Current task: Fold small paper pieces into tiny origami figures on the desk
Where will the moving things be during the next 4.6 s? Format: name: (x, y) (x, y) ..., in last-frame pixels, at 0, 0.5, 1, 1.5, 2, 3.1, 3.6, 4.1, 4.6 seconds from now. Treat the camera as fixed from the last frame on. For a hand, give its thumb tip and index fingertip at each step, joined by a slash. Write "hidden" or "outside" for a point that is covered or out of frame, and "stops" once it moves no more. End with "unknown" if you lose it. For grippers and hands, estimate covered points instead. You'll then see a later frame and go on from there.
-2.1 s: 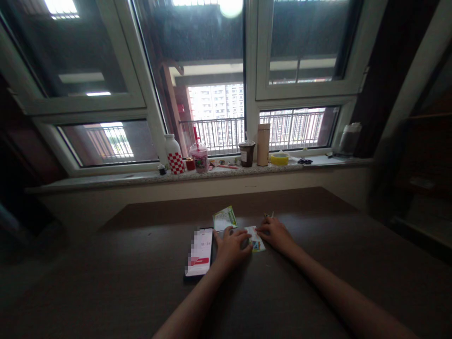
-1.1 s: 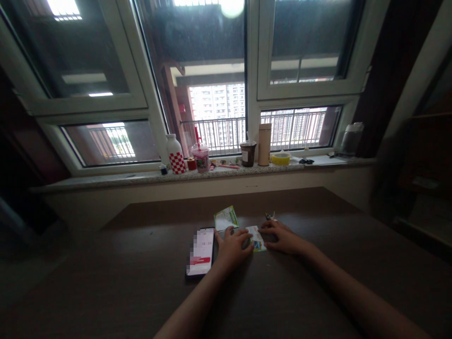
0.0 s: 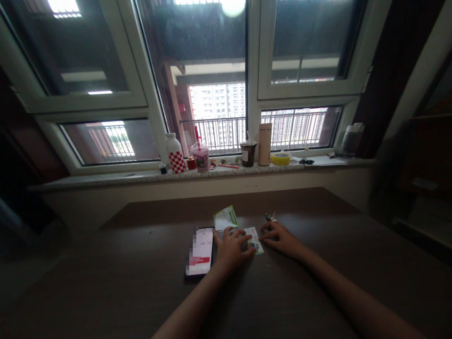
right hand: (262, 240)/(259, 240) (260, 235)/(255, 234) (259, 232)/(254, 229) (258, 233)/(256, 230) (257, 237)/(255, 229) (262, 250)/(257, 231) (262, 241)/(258, 241) (260, 236)/(256, 234) (258, 232)/(254, 228)

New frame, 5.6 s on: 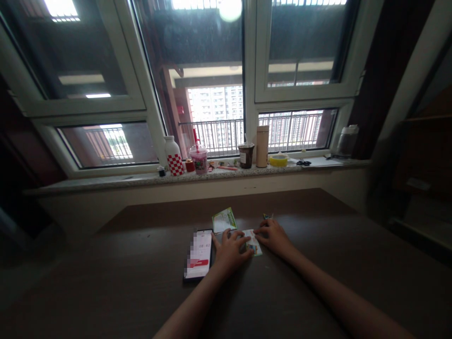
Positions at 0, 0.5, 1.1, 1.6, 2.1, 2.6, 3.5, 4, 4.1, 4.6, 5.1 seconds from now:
left hand: (253, 251)/(251, 239) (253, 251)/(251, 239) (253, 251)/(251, 239) (253, 250)/(251, 239) (253, 251)/(251, 240) (253, 251)/(252, 239) (252, 250)/(252, 239) (243, 244)/(248, 239) stops
right hand: (256, 236)/(254, 233) (257, 242)/(253, 232) (261, 253)/(254, 234) (262, 256)/(255, 234) (261, 245)/(259, 244) (258, 237)/(255, 236) (258, 236)/(252, 228) (259, 239)/(250, 237) (259, 240)/(251, 238) (257, 244)/(253, 245) (256, 244)/(253, 246)

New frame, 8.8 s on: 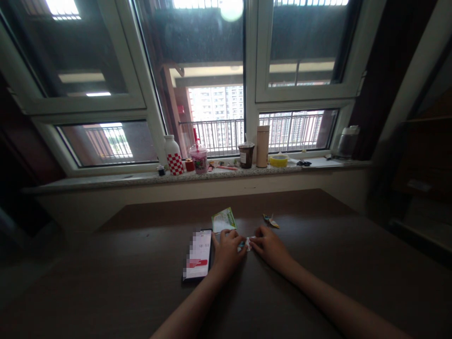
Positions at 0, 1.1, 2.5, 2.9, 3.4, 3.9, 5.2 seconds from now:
right hand: (251, 242)/(249, 242) (251, 248)/(251, 241) (252, 244)/(250, 243) (256, 239)/(256, 244) (255, 243)/(257, 250) (255, 240)/(257, 247) (262, 234)/(258, 232)

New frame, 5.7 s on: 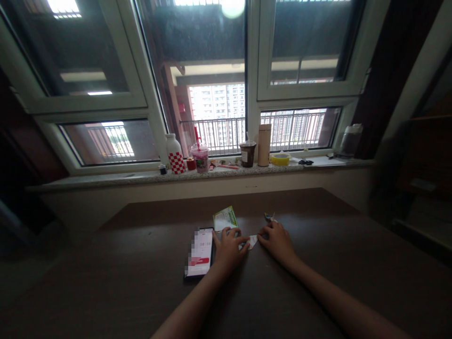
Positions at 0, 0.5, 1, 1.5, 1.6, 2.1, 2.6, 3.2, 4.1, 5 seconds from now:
right hand: (259, 235)/(260, 235) (257, 240)/(259, 233) (252, 246)/(258, 234) (253, 245)/(259, 234) (252, 247)/(259, 234) (257, 239)/(256, 240) (261, 234)/(258, 232) (261, 234)/(261, 235) (256, 245)/(261, 235) (258, 237)/(256, 236)

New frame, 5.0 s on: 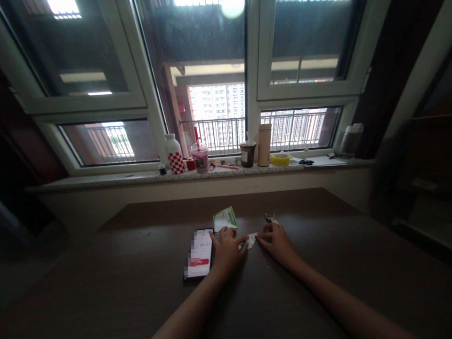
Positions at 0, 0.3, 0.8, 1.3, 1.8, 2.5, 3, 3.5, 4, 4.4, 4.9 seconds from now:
right hand: (258, 237)/(257, 237) (261, 234)/(259, 233) (260, 236)/(258, 233) (257, 238)/(254, 238) (258, 236)/(254, 236) (258, 240)/(253, 241) (256, 242)/(251, 242) (256, 241)/(251, 237) (256, 247)/(253, 242) (257, 241)/(255, 243) (257, 238)/(257, 238)

